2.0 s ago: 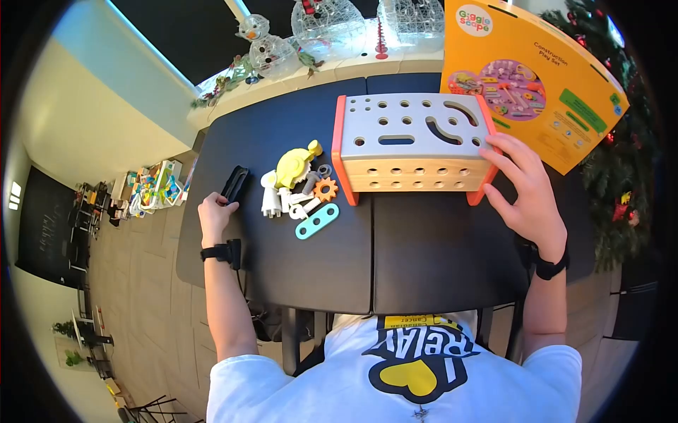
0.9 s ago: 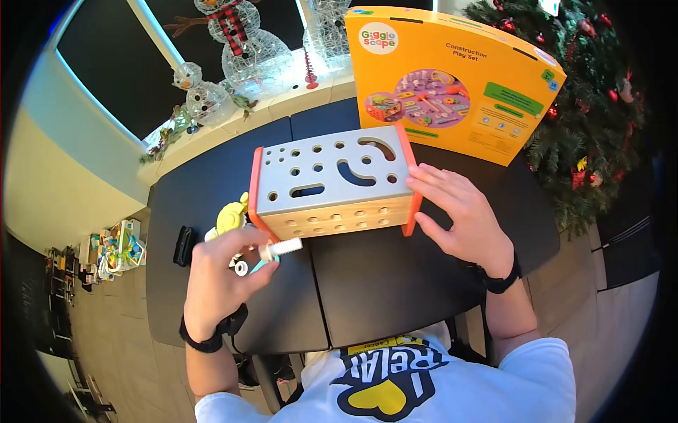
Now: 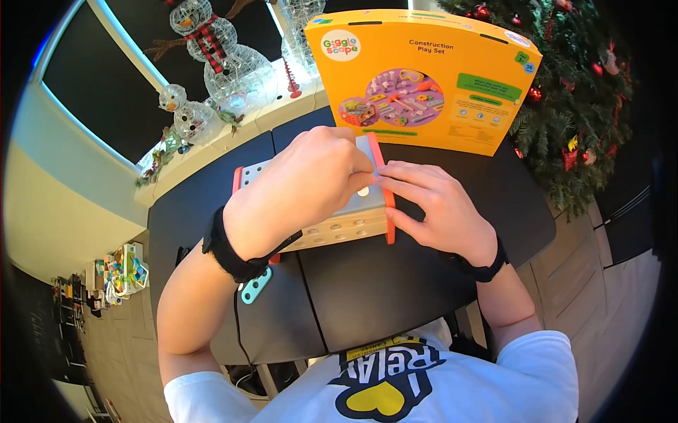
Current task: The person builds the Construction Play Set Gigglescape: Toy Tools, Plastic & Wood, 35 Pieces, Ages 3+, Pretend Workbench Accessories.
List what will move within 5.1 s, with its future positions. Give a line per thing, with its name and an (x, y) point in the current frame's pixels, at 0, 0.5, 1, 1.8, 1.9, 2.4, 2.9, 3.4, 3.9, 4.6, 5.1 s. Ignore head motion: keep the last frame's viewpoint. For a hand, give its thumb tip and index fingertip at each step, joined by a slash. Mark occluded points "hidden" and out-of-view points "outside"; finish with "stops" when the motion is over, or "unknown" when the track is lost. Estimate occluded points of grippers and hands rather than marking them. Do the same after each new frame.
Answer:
left hand: (360, 184)/(358, 175) (356, 172)/(352, 161) (361, 179)/(357, 167) (370, 197)/(370, 180) (366, 185)/(363, 169) (367, 183)/(363, 171) (365, 189)/(368, 173) (369, 195)/(367, 175) (356, 191)/(358, 178) (369, 192)/(371, 179) (376, 196)/(372, 179)

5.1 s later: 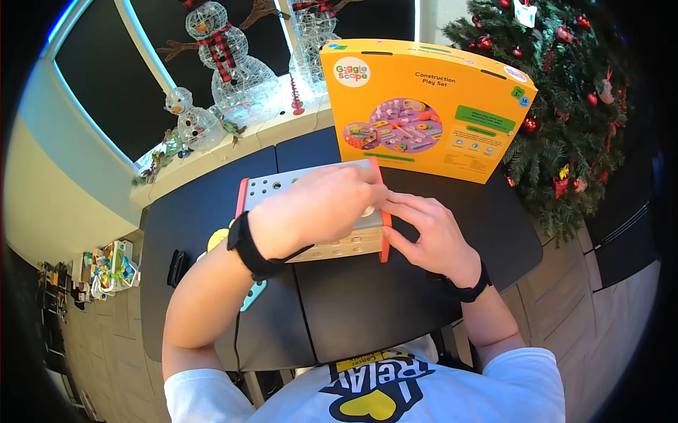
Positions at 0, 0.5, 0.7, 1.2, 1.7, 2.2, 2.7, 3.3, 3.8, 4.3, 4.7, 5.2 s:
white toy bolt: (368, 210) (367, 210) (367, 204) hidden hidden hidden hidden hidden hidden (340, 234) stops
left hand: (376, 215)/(372, 200) (365, 214)/(370, 202) (354, 211)/(357, 201) (357, 205)/(353, 197) (356, 206)/(357, 194) (355, 208)/(350, 198) (361, 205)/(354, 198) (372, 214)/(367, 208) (358, 208)/(356, 208) (314, 214)/(305, 208) (226, 231)/(223, 228) (243, 252)/(237, 251)
right hand: (387, 231)/(383, 203) (388, 232)/(382, 203) (388, 230)/(382, 203) (387, 230)/(383, 203) (388, 231)/(382, 202) (386, 231)/(383, 202) (387, 230)/(382, 202) (388, 231)/(382, 202) (387, 230)/(381, 201) (401, 235)/(379, 199) (390, 236)/(377, 207) (372, 263)/(377, 228)

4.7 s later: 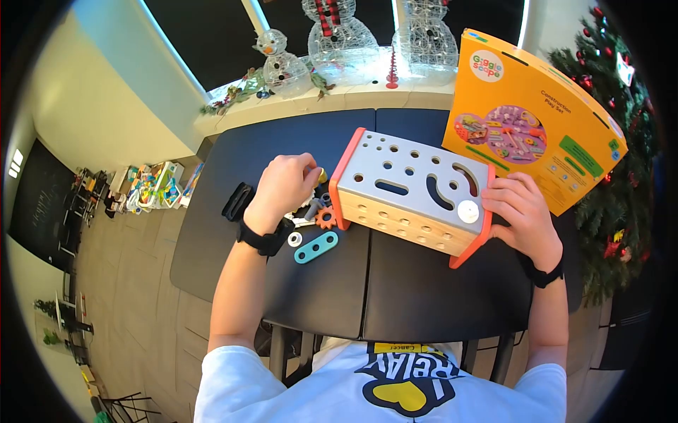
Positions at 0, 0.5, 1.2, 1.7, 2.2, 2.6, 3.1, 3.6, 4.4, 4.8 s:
wooden toy toolbox with orange ends: (411, 195) (420, 193) (423, 190) (425, 189) (426, 187) (421, 188) (429, 182) (425, 204) (428, 202) (434, 204)
gray toy bolt: (311, 210) (337, 216) (379, 225) (412, 224) (428, 190) stops
left hand: (319, 177)/(314, 173) (319, 204)/(313, 201) (373, 236)/(379, 217) (406, 237)/(408, 225) (405, 226)/(395, 202) (358, 195)/(348, 166) (367, 208)/(351, 145) (365, 222)/(368, 174) (355, 249)/(368, 166) (372, 230)/(364, 166)
right hand: (486, 234)/(488, 202) (466, 254)/(485, 222) (464, 254)/(485, 222) (467, 257)/(481, 225) (466, 262)/(485, 217) (450, 261)/(500, 182) (517, 167)/(500, 160) (505, 163)/(474, 185) (512, 220)/(502, 165) (507, 151)/(484, 150)

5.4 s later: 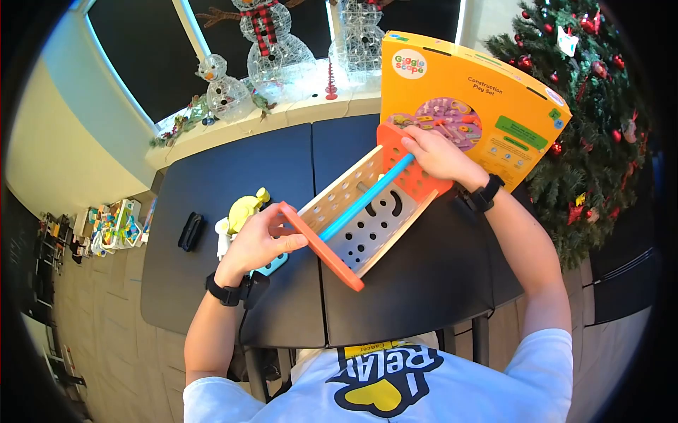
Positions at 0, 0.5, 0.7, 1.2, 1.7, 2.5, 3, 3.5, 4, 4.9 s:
wooden toy toolbox with orange ends: (367, 209) (381, 212) stops
gray toy nut: hidden hidden hidden hidden (326, 142) (401, 163) hidden hidden hidden (375, 195)
left hand: (308, 240)/(298, 215) (276, 218)/(274, 211) (276, 218)/(277, 210) (282, 206)/(289, 199) (320, 145)/(324, 130) (336, 183)/(334, 176) (346, 186)/(346, 182) (351, 187)/(349, 188) (352, 186)/(347, 187) (357, 187)/(349, 185)
right hand: (404, 142)/(405, 140) (395, 137)/(392, 129) (389, 133)/(385, 117) (360, 121)/(350, 116) (327, 161)/(327, 135) (409, 174)/(409, 163) (403, 201)/(394, 197) (385, 197)/(381, 189) (378, 197)/(376, 191) (379, 192)/(381, 190)

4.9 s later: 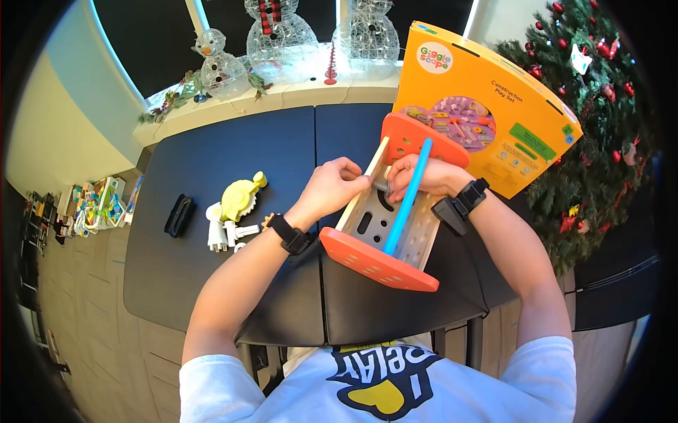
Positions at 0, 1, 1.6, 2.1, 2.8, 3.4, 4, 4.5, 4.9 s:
right hand: (389, 186)/(390, 184) (386, 193)/(397, 204) (388, 191)/(400, 196) (390, 191)/(391, 190) (388, 190)/(394, 203) (389, 182)/(392, 193) (387, 189)/(395, 185) (392, 173)/(393, 185) (389, 184)/(395, 199)

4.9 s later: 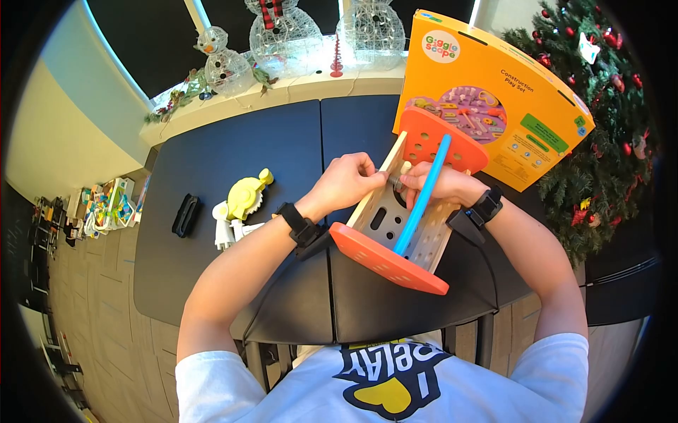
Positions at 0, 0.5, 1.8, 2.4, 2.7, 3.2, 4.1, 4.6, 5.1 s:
right hand: (398, 179)/(404, 194) (395, 174)/(405, 192) (395, 174)/(406, 190) (400, 160)/(404, 185) (391, 185)/(406, 198) (394, 182)/(405, 190) (392, 180)/(399, 185) (395, 174)/(404, 194) (395, 182)/(403, 186)

